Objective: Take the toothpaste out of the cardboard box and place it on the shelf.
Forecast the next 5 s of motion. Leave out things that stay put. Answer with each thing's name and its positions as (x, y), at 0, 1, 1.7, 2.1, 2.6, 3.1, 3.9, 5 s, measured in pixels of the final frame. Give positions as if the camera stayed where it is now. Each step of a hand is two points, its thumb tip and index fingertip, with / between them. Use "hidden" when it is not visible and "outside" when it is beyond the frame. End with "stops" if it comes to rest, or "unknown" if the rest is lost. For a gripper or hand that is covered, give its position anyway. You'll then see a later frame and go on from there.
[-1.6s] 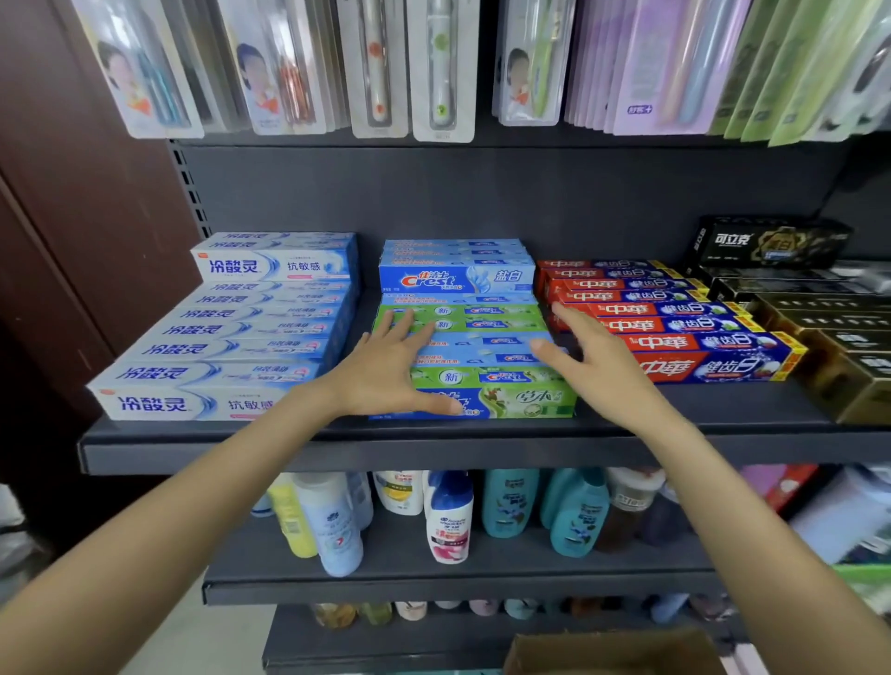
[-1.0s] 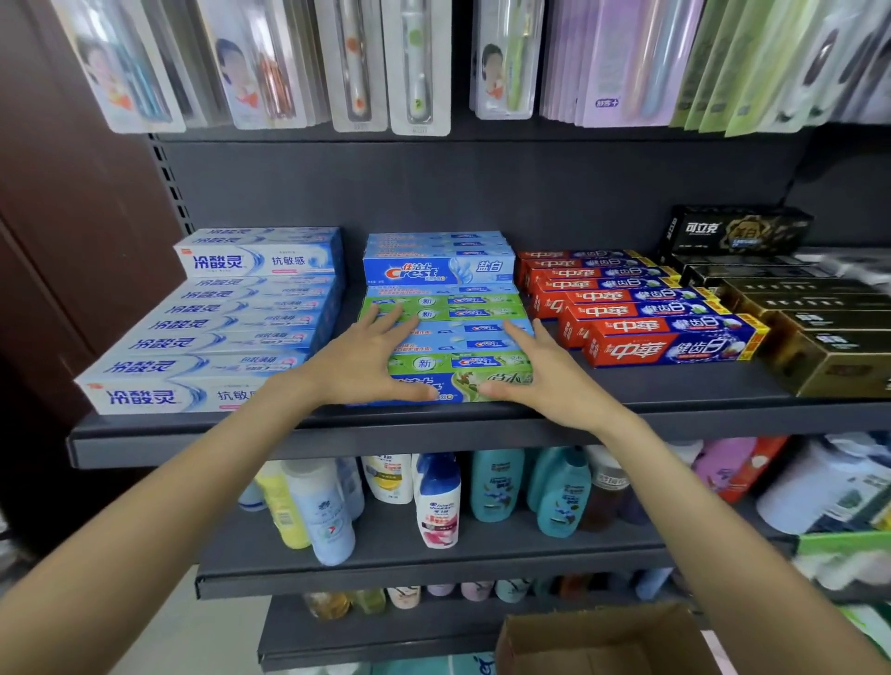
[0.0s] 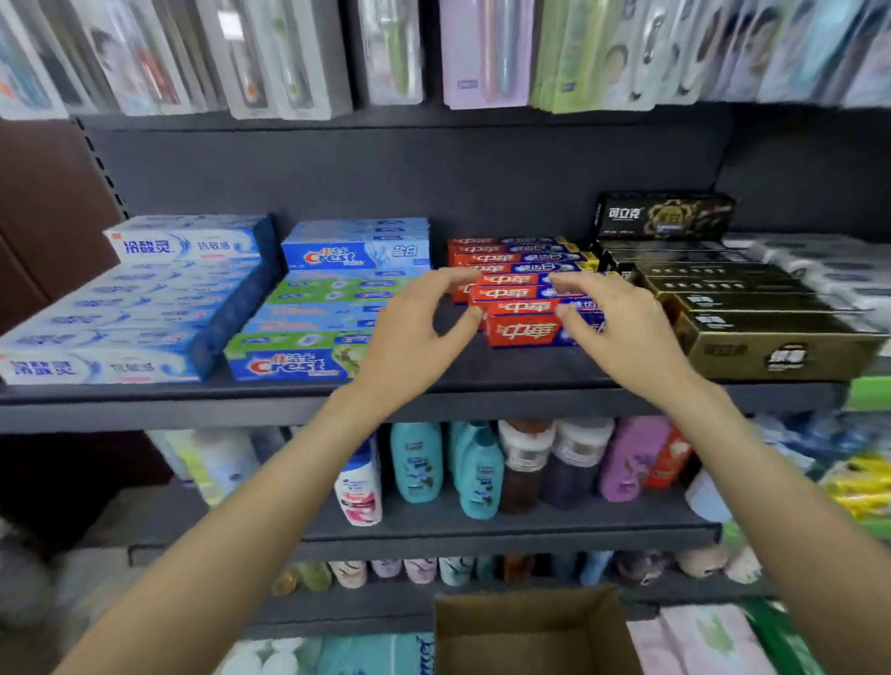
left hand: (479, 304)/(479, 271) (539, 284)/(497, 255) (523, 253)/(486, 234) (508, 254)/(482, 233) (511, 256)/(483, 234) (552, 313)/(503, 264) (538, 332)/(490, 258) (761, 330)/(727, 261)
right hand: (556, 303)/(549, 274) (542, 279)/(547, 258) (532, 248)/(542, 233) (512, 250)/(530, 235) (526, 249)/(543, 233) (567, 279)/(570, 257) (550, 283)/(558, 260) (876, 293)/(855, 279)

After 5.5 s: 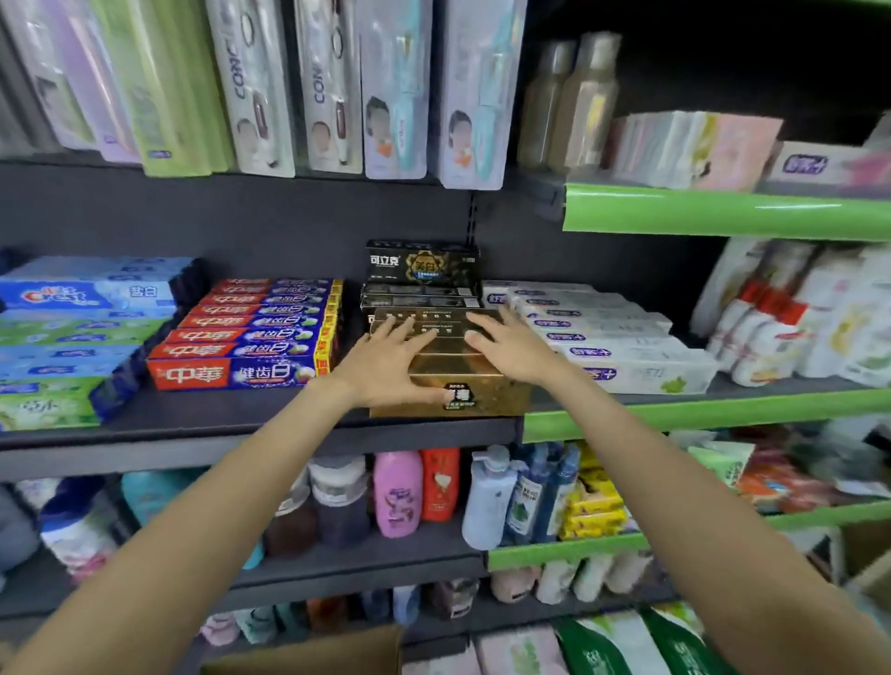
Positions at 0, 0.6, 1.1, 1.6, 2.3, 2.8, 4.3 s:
left hand: (453, 398)/(436, 326) (440, 397)/(421, 328) (439, 380)/(421, 330) (388, 291)/(367, 241) (394, 286)/(364, 230) (403, 304)/(387, 287) (441, 368)/(401, 318)
right hand: (464, 331)/(467, 313) (441, 331)/(453, 310) (457, 308)/(456, 293) (447, 289)/(447, 246) (442, 288)/(446, 241) (438, 295)/(455, 281) (453, 335)/(467, 312)

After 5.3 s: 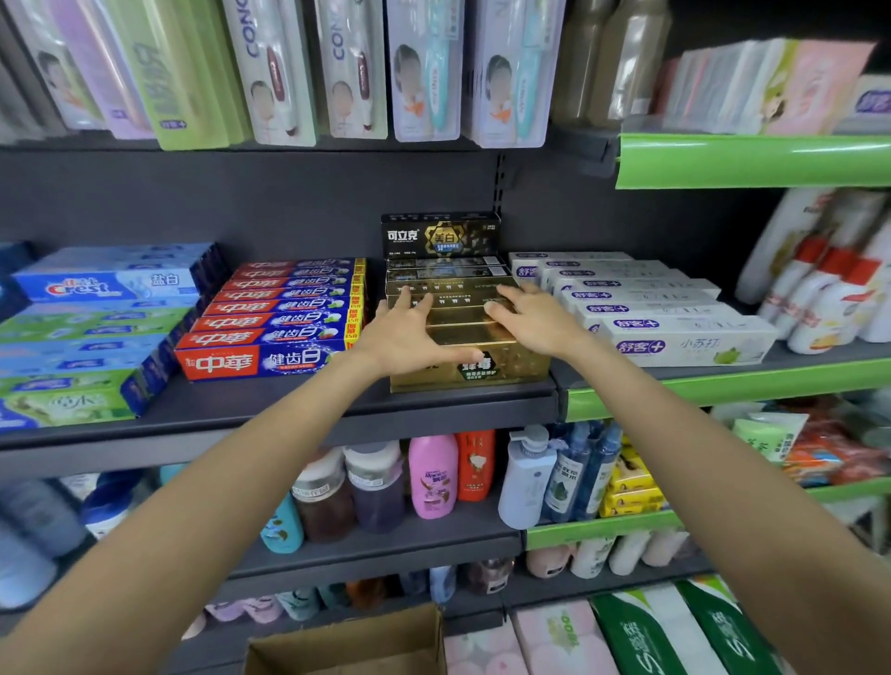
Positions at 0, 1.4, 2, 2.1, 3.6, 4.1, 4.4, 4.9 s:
row of white toothpaste boxes: (633, 306) (641, 298) (610, 305) (604, 305) stops
left hand: (483, 355)/(431, 293) (646, 339)/(599, 288) (613, 272)/(558, 261) (607, 270)/(555, 254) (591, 271)/(566, 250) (602, 269)/(571, 246) stops
right hand: (486, 301)/(498, 283) (665, 334)/(654, 284) (627, 274)/(619, 257) (621, 272)/(613, 258) (621, 274)/(619, 252) (609, 274)/(609, 258) stops

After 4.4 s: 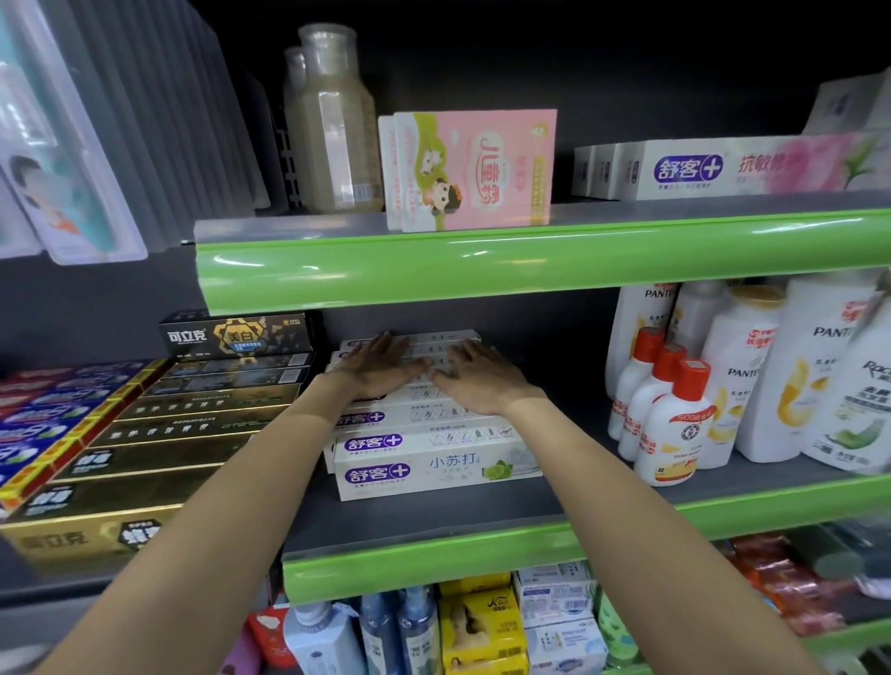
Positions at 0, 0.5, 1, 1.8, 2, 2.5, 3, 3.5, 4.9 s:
row of white toothpaste boxes: (427, 409) (430, 410) (427, 404) (420, 409) (420, 410) (419, 415) (420, 408) (420, 408) (417, 426)
left hand: (428, 363)/(408, 333) (432, 362)/(416, 333) (435, 409)/(408, 363) (421, 469)/(401, 384) (423, 470)/(403, 385) (428, 459)/(400, 389) (411, 382)/(392, 349) (416, 382)/(381, 351) (380, 491)/(377, 436)
right hand: (430, 370)/(450, 347) (434, 369)/(456, 344) (497, 389)/(500, 352) (461, 416)/(484, 378) (465, 415)/(481, 383) (460, 410)/(473, 377) (434, 366)/(443, 348) (436, 364)/(447, 343) (431, 487)/(421, 450)

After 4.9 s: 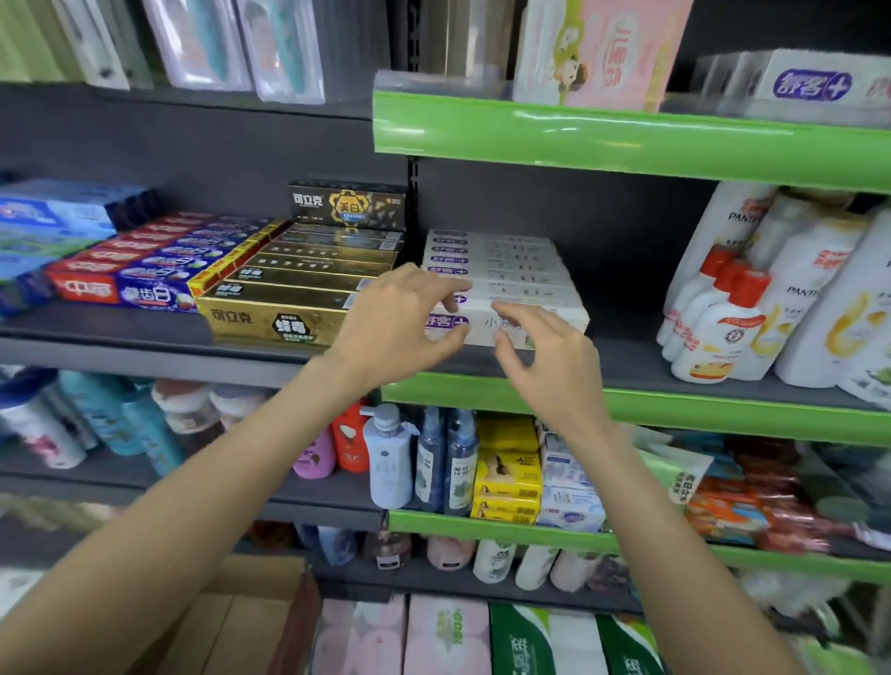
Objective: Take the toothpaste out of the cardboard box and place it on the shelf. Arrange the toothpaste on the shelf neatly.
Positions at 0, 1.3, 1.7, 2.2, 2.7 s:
open cardboard box: (223, 623) (158, 651) outside outside hidden
left hand: (465, 320)/(466, 285) outside/(54, 671) outside unknown
right hand: (501, 328)/(497, 304) outside/(276, 661) outside outside unknown

